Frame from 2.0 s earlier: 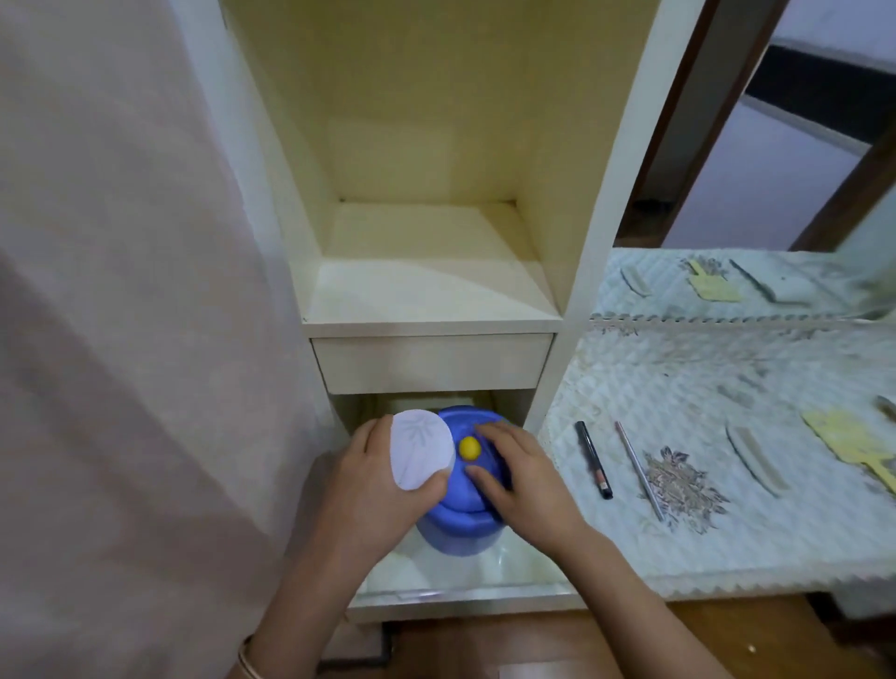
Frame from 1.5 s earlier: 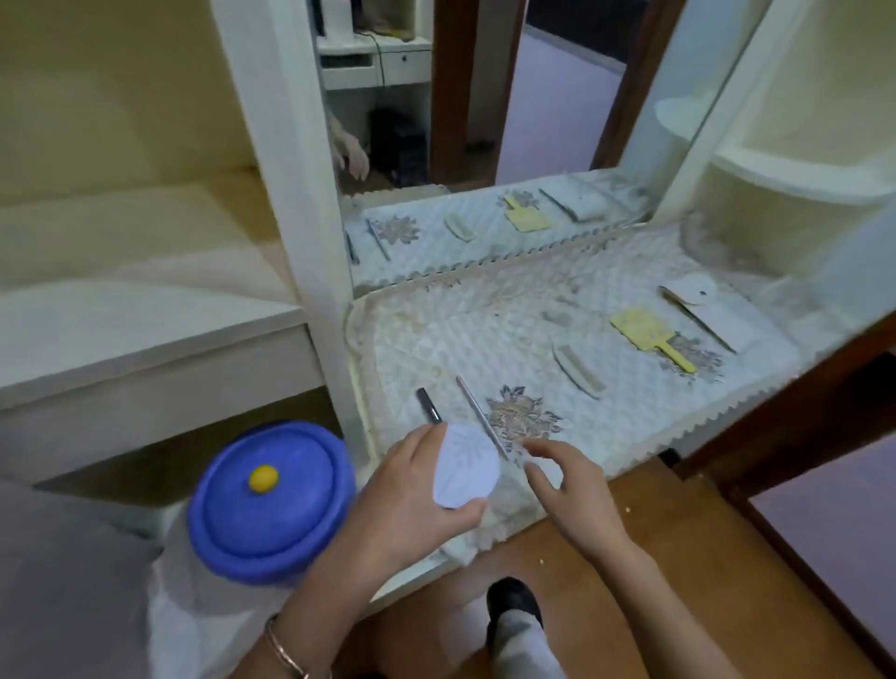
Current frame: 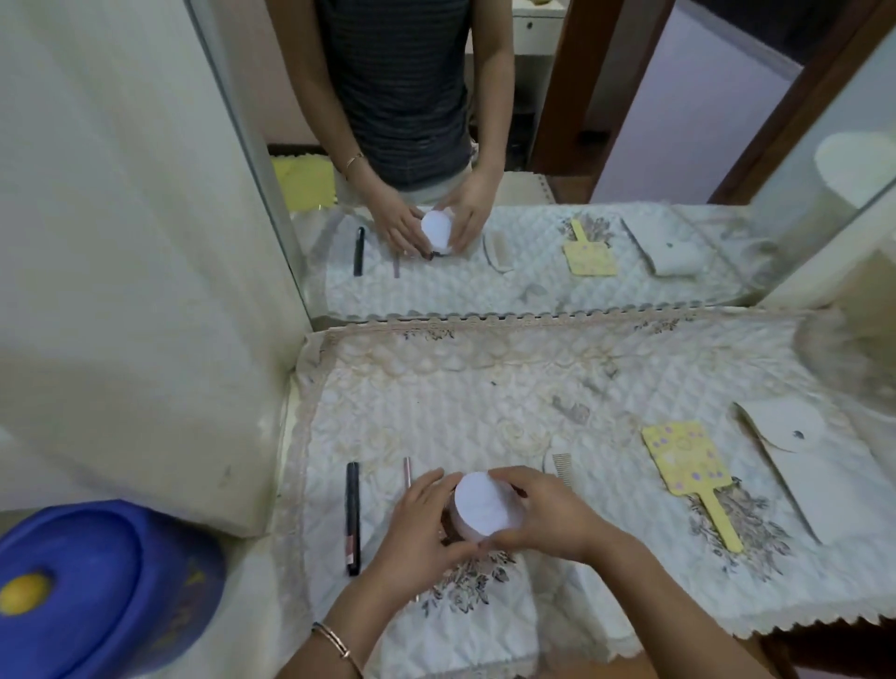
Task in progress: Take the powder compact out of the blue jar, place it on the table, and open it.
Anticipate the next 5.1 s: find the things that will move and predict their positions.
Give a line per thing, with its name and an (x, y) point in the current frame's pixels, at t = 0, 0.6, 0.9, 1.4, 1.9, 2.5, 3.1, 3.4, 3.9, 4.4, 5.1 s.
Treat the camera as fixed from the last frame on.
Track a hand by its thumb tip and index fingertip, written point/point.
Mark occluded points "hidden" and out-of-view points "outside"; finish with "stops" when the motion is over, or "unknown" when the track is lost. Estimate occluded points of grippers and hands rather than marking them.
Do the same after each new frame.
white round powder compact: (486, 505) (524, 511) (526, 504) (528, 495) stops
thin silver makeup pencil: (409, 476) (409, 476) (409, 476) (409, 476) (432, 501) (455, 499) (444, 521) (446, 551) stops
small silver pencil cap: hidden hidden hidden hidden hidden (475, 449) (485, 496) (483, 514) hidden hidden hidden
black makeup pen: (353, 518) (353, 518) (353, 518) (353, 518) (353, 518) (353, 518) (353, 518) (353, 518) (373, 496) (374, 562) (393, 529)
short black pen cap: hidden hidden hidden hidden hidden hidden hidden hidden hidden (449, 427) (421, 510)
left hand: (491, 537)/(463, 463) (527, 552)/(496, 461) (546, 547)/(502, 484) (508, 523)/(471, 495) (433, 508)/(426, 515) (449, 511)/(454, 520) (452, 514)/(444, 522) (425, 515)/(421, 511) (373, 508)/(368, 490) (383, 565)/(380, 557) (402, 519)/(381, 504)
right hand: (481, 538)/(484, 462) (513, 438)/(559, 470) (521, 423)/(555, 455) (564, 424)/(555, 444) (486, 462)/(480, 466) (462, 449)/(464, 456) (473, 497)/(479, 497) (476, 487)/(479, 478) (439, 488)/(438, 486) (447, 418)/(448, 421) (414, 499)/(425, 491)

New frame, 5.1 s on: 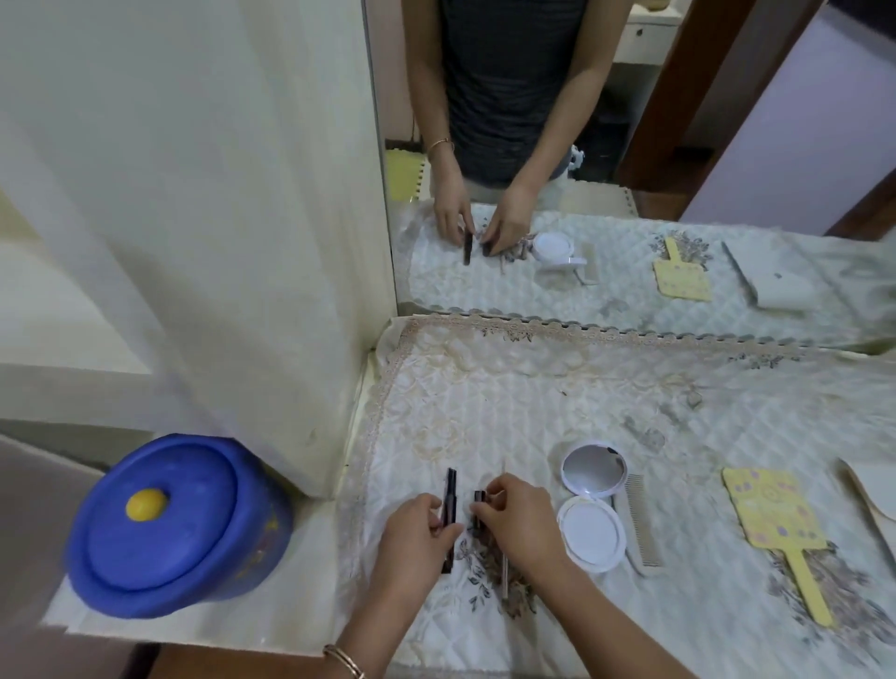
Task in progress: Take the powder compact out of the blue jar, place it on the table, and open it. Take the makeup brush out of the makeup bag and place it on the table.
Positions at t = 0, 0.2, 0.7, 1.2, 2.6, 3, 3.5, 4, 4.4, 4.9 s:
white snap-flap makeup bag: (876, 501) (876, 501) (876, 501) (876, 501) (876, 501) outside outside outside outside outside
left hand: (461, 511)/(440, 493) (458, 514)/(444, 497) (560, 538)/(564, 545) outside outside/(887, 517) outside/(862, 499) outside outside outside outside
right hand: (474, 494)/(485, 489) (495, 493)/(500, 484) (717, 640)/(716, 617) outside outside outside outside outside outside outside

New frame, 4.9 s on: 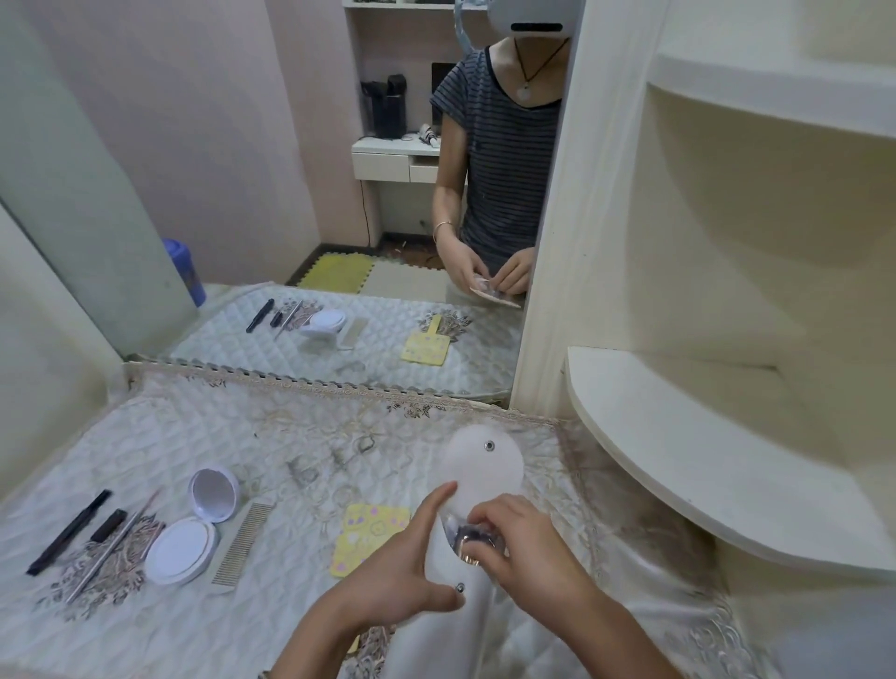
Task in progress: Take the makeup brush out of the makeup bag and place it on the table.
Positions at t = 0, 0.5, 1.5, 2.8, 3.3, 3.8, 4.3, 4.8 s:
white snap-flap makeup bag: (448, 613) (442, 617) (443, 634) (424, 622) (436, 637) (415, 608) (448, 597) (451, 598)
slim gold-tipped makeup brush: hidden hidden (462, 568) hidden (470, 543) stops
gray makeup brush with small dark tip: hidden hidden (471, 576) hidden (495, 558) stops
gray makeup brush with wide tip: hidden hidden hidden (412, 562) (481, 534) (508, 556) stops
left hand: (465, 593)/(465, 476) (460, 599)/(471, 493) (455, 626)/(461, 518) (433, 611)/(415, 507) (441, 632)/(437, 527) (425, 601)/(422, 553) (462, 583)/(467, 582) (452, 536)/(475, 555)
right hand: (458, 535)/(458, 519) (462, 565)/(470, 552) (475, 564)/(472, 554) (431, 538)/(435, 536) (536, 463)/(534, 468) (540, 537)/(533, 528) (479, 482)/(471, 484) (477, 560)/(451, 544)

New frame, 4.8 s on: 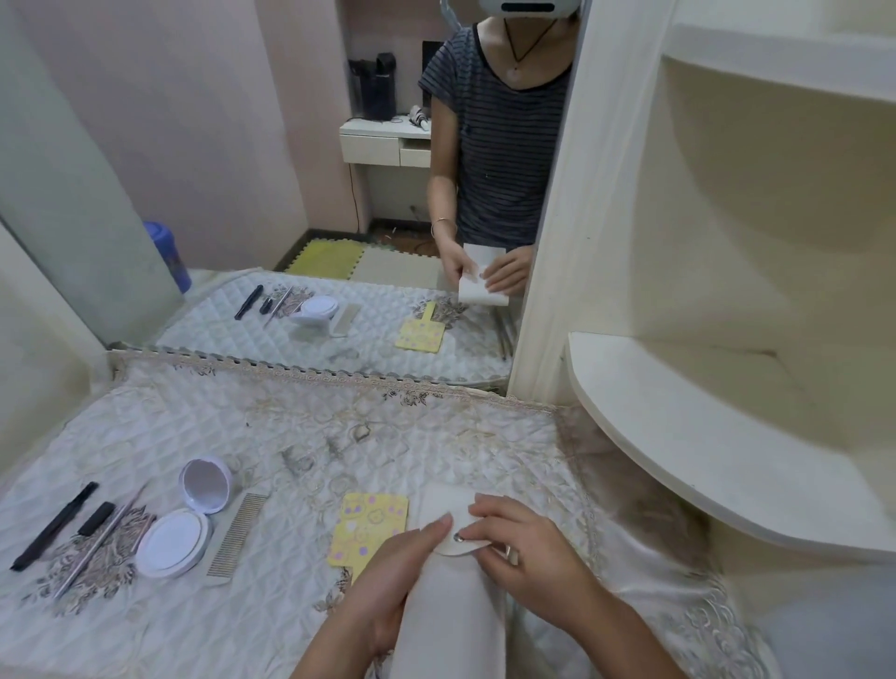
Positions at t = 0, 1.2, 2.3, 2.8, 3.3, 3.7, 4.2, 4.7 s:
white snap-flap makeup bag: (454, 585) (443, 587) (423, 563) (419, 569) stops
gray makeup brush with small dark tip: (507, 548) (507, 548) (507, 548) (485, 535) (488, 573) (491, 532) (484, 578) (484, 578)
gray makeup brush with wide tip: (524, 546) (524, 546) (479, 550) (525, 530) (531, 529) (502, 529) (517, 543) (500, 538)
left hand: (454, 524)/(476, 542) (453, 555)/(445, 541) (463, 608)/(465, 548) (464, 607)/(477, 588) (466, 606)/(465, 562) (456, 608)/(450, 539) (457, 633)/(460, 578) (438, 601)/(435, 573)
right hand: (480, 548)/(452, 532) (471, 579)/(481, 566) (496, 563)/(497, 562) (485, 560)/(468, 564) (504, 558)/(500, 551) (490, 560)/(488, 550) (505, 575)/(504, 560) (483, 565)/(484, 550)

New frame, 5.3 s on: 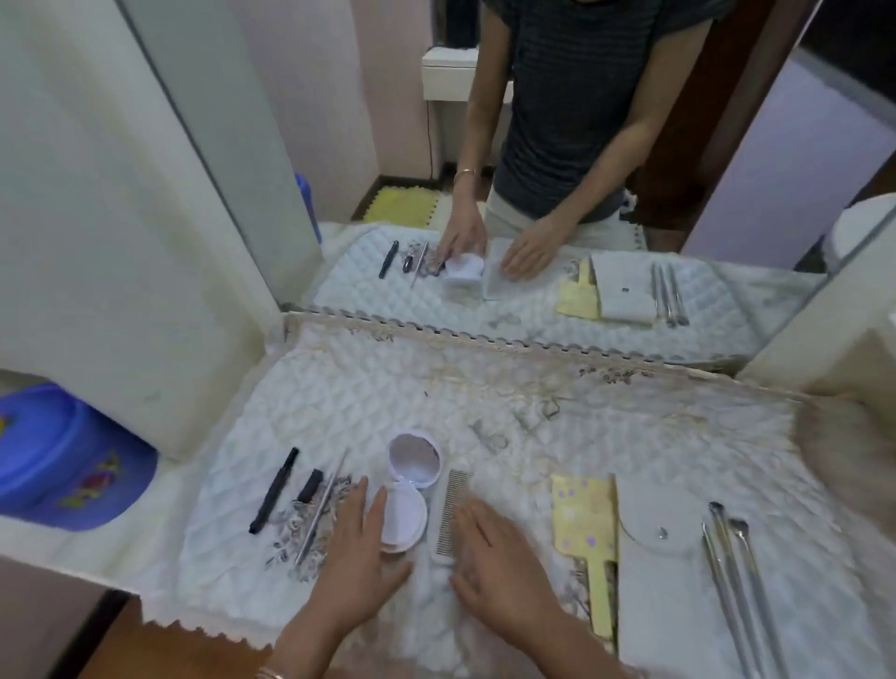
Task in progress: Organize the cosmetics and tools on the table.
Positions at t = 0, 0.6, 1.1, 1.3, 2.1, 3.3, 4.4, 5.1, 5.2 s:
white round powder compact: (405, 501) (453, 511) (476, 507) (488, 509) (472, 507) stops
thin silver makeup pencil: (321, 510) (321, 510) (321, 510) (321, 510) (321, 510) (321, 510) (318, 509) (422, 511) (420, 521)
small silver pencil cap: hidden (358, 502) (358, 502) (358, 502) (358, 502) (343, 489) (433, 513) stops
black makeup pen: (274, 490) (274, 490) (274, 490) (274, 490) (274, 490) (291, 473) (287, 472) (367, 501) (375, 505)
short black pen cap: (309, 486) (309, 486) (309, 486) (309, 486) (309, 486) (309, 486) (312, 478) (403, 497) (411, 500)
white comb: (449, 514) (489, 521) (530, 518) (531, 521) (518, 525) stops
left hand: (418, 550)/(383, 480) (460, 572)/(445, 508) (483, 563)/(465, 499) (498, 571)/(480, 501) (486, 573)/(463, 510) (297, 469)/(302, 453) (309, 477)/(300, 478) (397, 490)/(387, 489) (404, 493)/(393, 491)
right hand: (448, 587)/(453, 528) (457, 595)/(475, 577) (509, 578)/(524, 568) (536, 541)/(537, 535) (540, 530)/(544, 515) (331, 490)/(332, 483) (308, 503)/(312, 515) (404, 514)/(408, 534) (408, 516)/(417, 528)

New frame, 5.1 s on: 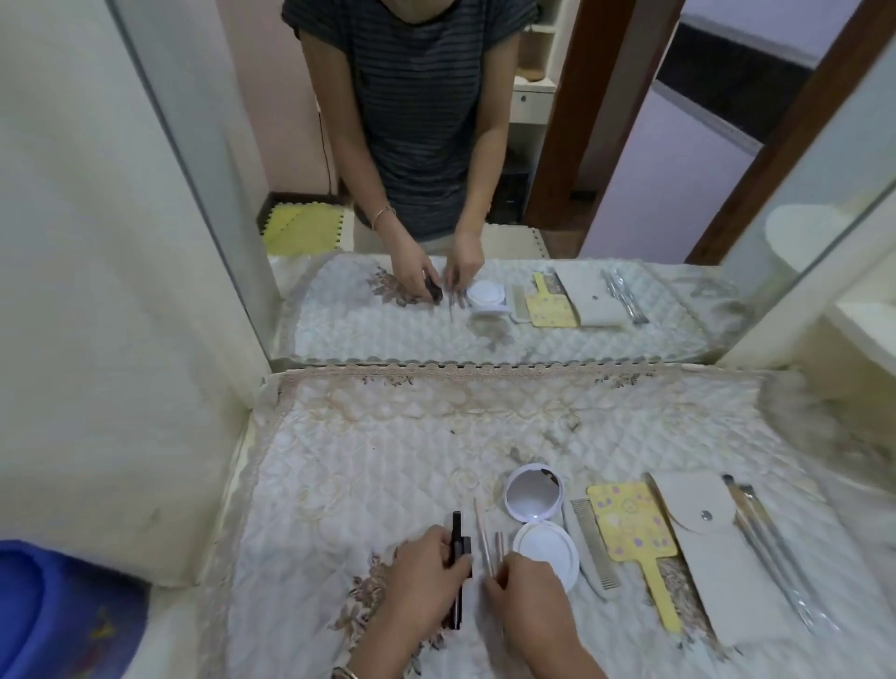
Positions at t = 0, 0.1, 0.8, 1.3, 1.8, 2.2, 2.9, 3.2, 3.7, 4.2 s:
black makeup pen: (456, 568) (465, 570) (473, 574) (472, 549) (482, 549) (496, 560) (514, 568) (523, 553) stops
white snap-flap makeup bag: (720, 554) (720, 554) (720, 554) (720, 554) (720, 554) (720, 554) (715, 549) (706, 543) (700, 548) (700, 548)
slim gold-tipped makeup brush: (769, 564) (769, 564) (769, 564) (769, 564) (769, 564) (769, 564) (769, 564) (769, 564) (744, 527) (742, 528)
gray makeup brush with small dark tip: (767, 543) (767, 543) (767, 543) (767, 543) (767, 543) (767, 543) (767, 543) (767, 543) (745, 514) (745, 512)
gray makeup brush with wide tip: (787, 553) (787, 553) (787, 553) (787, 553) (787, 553) (787, 553) (787, 553) (787, 553) (766, 523) (761, 519)
left hand: (470, 546)/(460, 546) (477, 546)/(465, 547) (482, 596)/(479, 552) (485, 585)/(485, 537) (498, 593)/(476, 543) (489, 572)/(480, 546) (501, 584)/(488, 551) (503, 585)/(490, 549) (539, 569)/(514, 537) (519, 583)/(513, 544)
right hand: (482, 569)/(502, 590) (488, 569)/(503, 579) (489, 569)/(481, 513) (506, 600)/(494, 566) (520, 600)/(536, 536) (598, 558)/(599, 537) (671, 559)/(662, 540) (682, 557)/(668, 521) (751, 555)/(748, 522) (757, 555)/(752, 521)

